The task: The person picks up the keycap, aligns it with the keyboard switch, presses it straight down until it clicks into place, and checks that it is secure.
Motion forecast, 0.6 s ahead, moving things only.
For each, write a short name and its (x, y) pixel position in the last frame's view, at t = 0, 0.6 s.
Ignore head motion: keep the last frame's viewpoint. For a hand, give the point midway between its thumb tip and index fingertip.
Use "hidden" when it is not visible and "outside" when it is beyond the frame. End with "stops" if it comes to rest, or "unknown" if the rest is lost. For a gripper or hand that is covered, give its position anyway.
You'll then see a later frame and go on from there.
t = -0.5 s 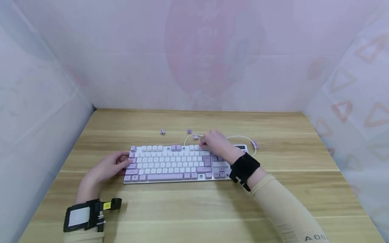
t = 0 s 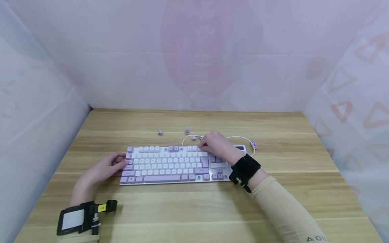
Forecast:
right hand: (194, 148) (196, 136)

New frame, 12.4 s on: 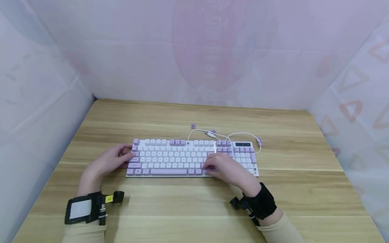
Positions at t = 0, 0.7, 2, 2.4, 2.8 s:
right hand: (199, 171) (199, 172) (203, 165) (205, 159) (200, 150)

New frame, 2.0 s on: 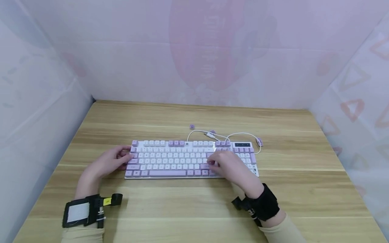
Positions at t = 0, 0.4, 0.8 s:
right hand: (203, 166) (204, 160) (200, 151)

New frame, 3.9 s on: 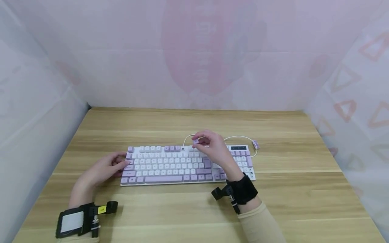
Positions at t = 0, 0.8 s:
purple keycap: (196, 142) (188, 146)

